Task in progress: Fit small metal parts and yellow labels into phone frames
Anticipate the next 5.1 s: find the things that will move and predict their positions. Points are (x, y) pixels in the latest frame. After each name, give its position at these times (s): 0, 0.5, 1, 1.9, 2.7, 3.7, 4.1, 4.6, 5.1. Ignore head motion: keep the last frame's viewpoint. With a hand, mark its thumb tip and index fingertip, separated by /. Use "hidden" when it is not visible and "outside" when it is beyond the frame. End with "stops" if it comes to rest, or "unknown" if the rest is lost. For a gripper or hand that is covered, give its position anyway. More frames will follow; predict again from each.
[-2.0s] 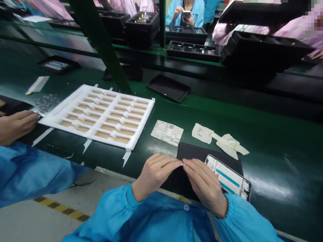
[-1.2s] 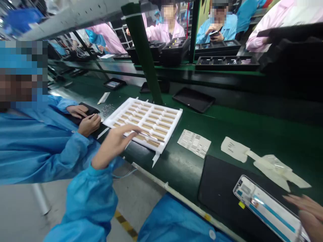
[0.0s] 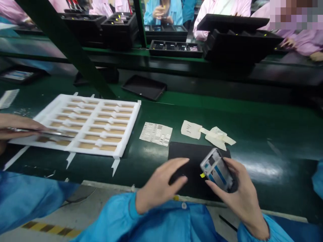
phone frame with blue strips: (217, 172) (156, 156) (155, 152) (151, 148) (152, 147) (187, 163) (191, 164) stops
left hand: (185, 182)/(188, 161) (156, 155)/(156, 150) (157, 145)/(160, 141) (154, 143)/(156, 140) (154, 142)/(156, 139) (181, 163)/(186, 160) (184, 164)/(190, 165) (189, 163)/(192, 165) (187, 164)/(193, 163)
right hand: (209, 178)/(223, 157) (176, 133)/(174, 134) (172, 136)/(167, 138) (170, 131)/(168, 133) (174, 131)/(170, 134) (197, 168)/(190, 165) (197, 166)/(193, 160) (200, 166)/(202, 169) (202, 169)/(195, 163)

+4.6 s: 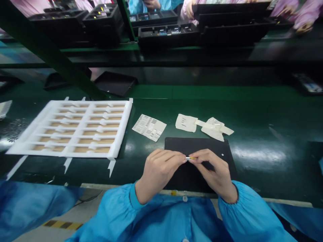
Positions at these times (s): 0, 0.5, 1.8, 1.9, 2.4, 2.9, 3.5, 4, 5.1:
phone frame with blue strips: (187, 159) (185, 160) (171, 158) (172, 161) (142, 145) (144, 145) (177, 162) (174, 164) (171, 165)
sheet of small metal parts: (149, 128) (149, 128) (149, 128) (149, 128) (144, 125) (146, 129) stops
left hand: (182, 160)/(185, 161) (179, 161)/(185, 159) (176, 159)/(180, 157) (176, 160)/(181, 159) (138, 137)/(139, 134) (141, 136)/(141, 133) (171, 164)/(179, 158) (169, 167)/(173, 163) (166, 167)/(172, 163)
right hand: (193, 161)/(195, 164) (196, 164)/(188, 159) (192, 133)/(190, 131) (179, 127)/(177, 127) (157, 129)/(154, 132) (160, 121)/(160, 123) (190, 166)/(192, 167) (183, 164)/(183, 165) (177, 169)/(174, 169)

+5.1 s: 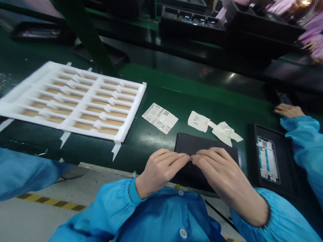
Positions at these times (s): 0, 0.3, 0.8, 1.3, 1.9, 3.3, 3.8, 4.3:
phone frame with blue strips: (190, 160) (191, 160) (191, 159) (192, 157) (192, 161) (40, 110) (24, 106) (40, 95)
left hand: (183, 161)/(190, 158) (183, 161)/(190, 159) (185, 162)/(190, 159) (184, 161)/(190, 158) (185, 161)/(190, 159) (35, 114)/(36, 106) (16, 90)/(14, 96) (133, 133)/(139, 130)

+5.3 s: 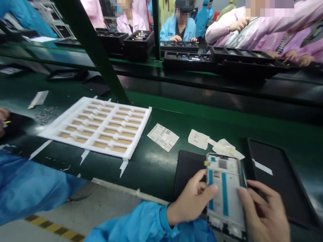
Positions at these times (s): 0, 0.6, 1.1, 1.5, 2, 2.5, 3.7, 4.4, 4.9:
phone frame with blue strips: (226, 195) (188, 192) (165, 170) (166, 172) (167, 176) stops
black tray with white label: (279, 182) (279, 139) (169, 94) stops
sheet of small metal parts: (163, 137) (163, 137) (161, 137) (160, 140) (160, 139) (161, 140) (161, 141) (162, 139) (158, 142)
left hand: (217, 185)/(215, 172) (183, 182)/(189, 180) (163, 161)/(167, 160) (169, 163)/(173, 158) (170, 167)/(166, 170) (171, 168)/(166, 170) (172, 167)/(167, 171) (172, 165)/(171, 167) (171, 168)/(166, 174)
right hand: (248, 194)/(253, 182) (273, 157)/(276, 150) (173, 138)/(173, 140) (174, 141)/(173, 144) (174, 144)/(171, 146) (176, 144)/(174, 147) (172, 140)/(171, 142) (176, 140)/(178, 139) (171, 142)/(175, 142)

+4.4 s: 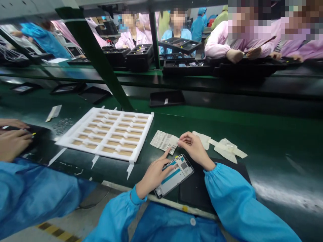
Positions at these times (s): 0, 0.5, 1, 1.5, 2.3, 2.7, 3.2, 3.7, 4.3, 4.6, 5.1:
phone frame with blue strips: (173, 176) (171, 175) (194, 171) (194, 172) (199, 171) (201, 172) (202, 171) (200, 173) (198, 173) (189, 179) (159, 175)
left hand: (175, 166)/(174, 168) (173, 167)/(170, 174) (192, 171)/(194, 169) (197, 172)/(199, 168) (198, 172)/(199, 171) (198, 173)/(202, 172) (200, 171)/(201, 170) (200, 173)/(200, 176) (196, 177)/(201, 175) (187, 172)/(193, 173) (163, 164)/(165, 165)
right hand: (177, 141)/(179, 141) (172, 143)/(176, 143) (206, 168)/(203, 163) (205, 172)/(202, 169) (200, 172)/(197, 172) (203, 173)/(201, 172) (209, 171)/(212, 168) (210, 176)/(210, 176) (213, 182)/(203, 175) (208, 180)/(203, 171) (169, 144)/(167, 146)

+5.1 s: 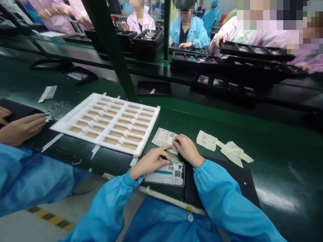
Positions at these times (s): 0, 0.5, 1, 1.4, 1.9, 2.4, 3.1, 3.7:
phone frame with blue strips: (165, 173) (163, 170) (169, 167) (207, 170) (210, 172) (206, 172) stops
left hand: (169, 161)/(171, 162) (170, 159)/(171, 161) (173, 159)/(174, 160) (208, 173)/(214, 172) (203, 173)/(213, 169) (204, 174)/(208, 170) (204, 175)/(206, 174) (200, 174)/(204, 173)
right hand: (175, 141)/(173, 143) (179, 141)/(175, 142) (198, 140)/(201, 141) (237, 169)/(241, 168) (224, 173)/(226, 170) (215, 170)/(213, 170) (212, 172)/(210, 176) (216, 184)/(206, 174)

